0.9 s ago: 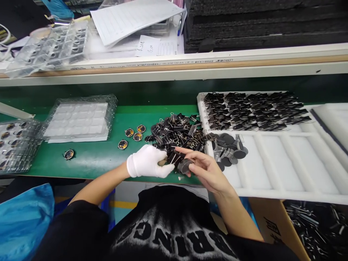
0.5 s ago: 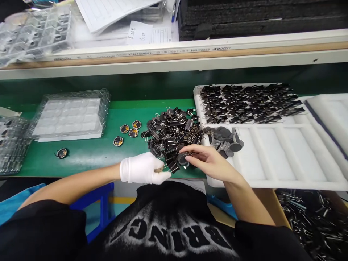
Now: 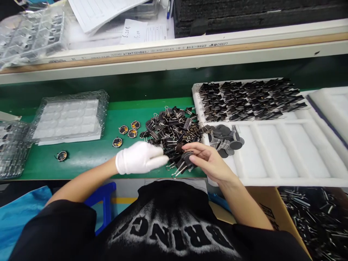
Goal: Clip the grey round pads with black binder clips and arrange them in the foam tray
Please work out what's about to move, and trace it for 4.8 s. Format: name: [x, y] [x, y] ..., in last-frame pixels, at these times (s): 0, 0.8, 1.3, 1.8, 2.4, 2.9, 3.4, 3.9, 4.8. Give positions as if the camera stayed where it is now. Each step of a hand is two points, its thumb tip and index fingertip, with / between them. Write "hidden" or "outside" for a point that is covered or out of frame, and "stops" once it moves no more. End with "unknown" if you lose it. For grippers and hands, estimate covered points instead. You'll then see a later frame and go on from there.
grey round pad on a watch case: [188, 158] [176, 164] [183, 166] [189, 166] [234, 148] [275, 131] [293, 117] [304, 108] hidden
black binder clip: [182, 167] [182, 162] [190, 165] [198, 165] [244, 149] [285, 134] hidden hidden hidden
black binder clip: hidden [166, 156] [173, 164] [179, 171] [221, 149] [257, 131] [277, 118] [289, 110] hidden
left hand: [166, 159]/[152, 162] [154, 154]/[151, 165] [168, 168]/[152, 170] [169, 177]/[153, 178] [186, 158]/[172, 168] [171, 163]/[175, 157] [161, 167]/[165, 162] [163, 167]/[166, 163] [141, 152]/[137, 144]
right hand: [187, 157]/[183, 149] [173, 168]/[169, 162] [177, 171]/[174, 166] [186, 171]/[180, 167] [198, 179]/[196, 154] [268, 136]/[264, 131] unknown

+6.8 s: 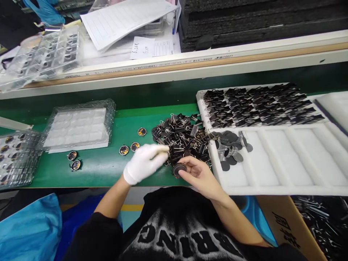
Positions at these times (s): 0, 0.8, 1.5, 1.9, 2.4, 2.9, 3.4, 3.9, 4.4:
round metal watch case: [180, 172] [184, 160] [187, 173] hidden hidden hidden hidden hidden hidden
grey round pad: [180, 169] [187, 157] [186, 172] [197, 157] [191, 154] [200, 159] [186, 168] [181, 182] [190, 177]
black binder clip: hidden [169, 142] [177, 166] [186, 157] [184, 159] [196, 168] [180, 158] [195, 180] [201, 174]
black binder clip: hidden hidden hidden hidden hidden hidden [170, 157] [176, 173] [181, 181]
left hand: [165, 150]/[167, 144] [163, 129]/[163, 141] [179, 177]/[161, 169] [172, 166]/[160, 168] [180, 168]/[171, 174] [163, 137]/[157, 138] [164, 158]/[166, 163] [174, 179]/[157, 177] [176, 185]/[158, 185]
right hand: [178, 171]/[177, 165] [183, 160]/[181, 154] [185, 174]/[182, 170] [196, 157]/[195, 153] [191, 153]/[189, 153] [197, 157]/[193, 158] [181, 169]/[177, 164] [184, 184]/[179, 183] [192, 180]/[187, 179]

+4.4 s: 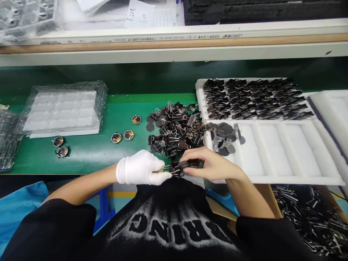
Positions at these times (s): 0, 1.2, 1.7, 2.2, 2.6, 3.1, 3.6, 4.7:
grey round pad: [184, 165] [335, 119] [302, 121] [304, 123] stops
black binder clip: [194, 163] [341, 121] [309, 122] hidden hidden hidden hidden hidden
black binder clip: [175, 169] [314, 120] [291, 122] [294, 123] [297, 124] stops
round metal watch case: [129, 135] [129, 135] [129, 135] [129, 135] [128, 136] [133, 135] [167, 155] [188, 164]
grey round pad: hidden hidden hidden hidden [230, 149] [214, 152] [174, 150] [187, 161]
left hand: [169, 174]/[151, 174] [181, 175]/[187, 169] [179, 174]/[186, 169] [167, 174]/[171, 168] [132, 141]/[124, 132] [138, 139]/[131, 133] [170, 158]/[166, 148] [160, 116]/[155, 122]
right hand: [185, 169]/[180, 168] [321, 123]/[317, 119] [298, 121]/[296, 120] [288, 126]/[284, 121] [229, 151]/[227, 145] [216, 152]/[213, 148] [183, 160]/[172, 154] [187, 163]/[187, 159]

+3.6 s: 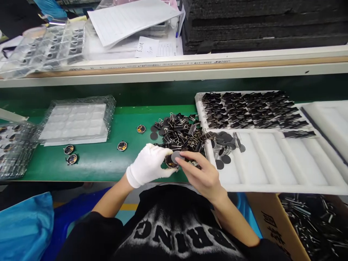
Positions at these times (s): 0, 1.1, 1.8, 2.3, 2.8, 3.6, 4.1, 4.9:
round metal watch case: [171, 162] [191, 170] [186, 173] hidden hidden hidden hidden hidden
grey round pad: [177, 157] [190, 168] [186, 171] [194, 150] [190, 154] [183, 159] [190, 169] [197, 171]
black binder clip: hidden [166, 124] [180, 163] [181, 159] [183, 159] [192, 164] [198, 168] [206, 171]
black binder clip: hidden hidden hidden hidden hidden [174, 146] [176, 165] [186, 175]
left hand: [174, 165]/[170, 156] [164, 126]/[159, 131] [176, 171]/[161, 168] [174, 164]/[168, 173] [176, 170]/[171, 178] [166, 138]/[168, 144] [173, 171]/[163, 169] [179, 180]/[166, 181]
right hand: [186, 166]/[176, 160] [191, 169]/[190, 165] [185, 173]/[183, 170] [196, 150]/[196, 149] [190, 154]/[190, 151] [183, 160]/[179, 156] [186, 171]/[182, 169] [196, 175]/[189, 170]

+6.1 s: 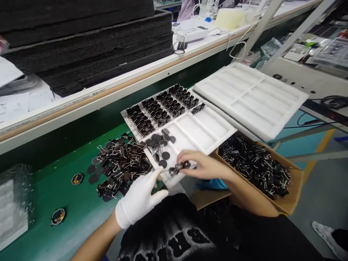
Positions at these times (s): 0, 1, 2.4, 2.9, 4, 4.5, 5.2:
grey round pad: [181, 166] [201, 115] stops
black binder clip: [186, 165] [202, 111] hidden hidden hidden hidden hidden
black binder clip: [175, 170] [198, 117] stops
round metal watch case: [78, 178] [78, 178] [115, 203] [129, 218] [130, 224] hidden hidden
grey round pad: hidden hidden [88, 222] [122, 219] [123, 224] [126, 200] [139, 190]
black binder clip: hidden hidden hidden hidden [128, 217] [124, 217] [131, 203]
left hand: [163, 190]/[164, 175] [142, 205]/[147, 199] [120, 205]/[115, 194] [137, 223]/[128, 204] [141, 229]/[126, 235] [131, 225]/[119, 240] [131, 194]/[128, 198]
right hand: [182, 170]/[178, 167] [203, 114]/[201, 108] [122, 207]/[104, 220] [130, 220]/[125, 205] [133, 228]/[130, 223] [132, 199]/[135, 193] [142, 188]/[145, 184]

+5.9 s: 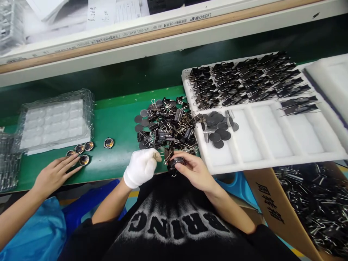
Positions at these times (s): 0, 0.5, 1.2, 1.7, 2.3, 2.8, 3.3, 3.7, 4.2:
grey round pad: [177, 162] [185, 158] [185, 164] [207, 160] [307, 114] [303, 117] stops
black binder clip: hidden hidden [193, 163] [224, 161] [327, 113] [326, 111] hidden hidden hidden
black binder clip: [168, 154] [167, 160] [176, 166] [195, 159] [291, 117] stops
round metal watch case: [109, 143] [109, 143] [109, 143] [109, 143] [109, 143] [109, 143] [109, 143] [112, 141] [157, 154]
grey round pad: hidden hidden hidden hidden hidden hidden [214, 141] [218, 141] [160, 152]
left hand: [158, 156]/[159, 161] [161, 166]/[151, 172] [167, 161]/[168, 173] [191, 160]/[187, 165] [172, 160]/[177, 158] [175, 163]/[179, 165] [112, 152]/[95, 147] [119, 142]/[110, 138] [152, 150]/[156, 142]
right hand: [174, 164]/[170, 161] [181, 162]/[180, 153] [186, 165]/[177, 153] [205, 168]/[198, 153] [306, 116]/[307, 113] [254, 124]/[252, 118] [215, 144]/[212, 135] [214, 146]/[220, 137] [169, 163]/[161, 156]

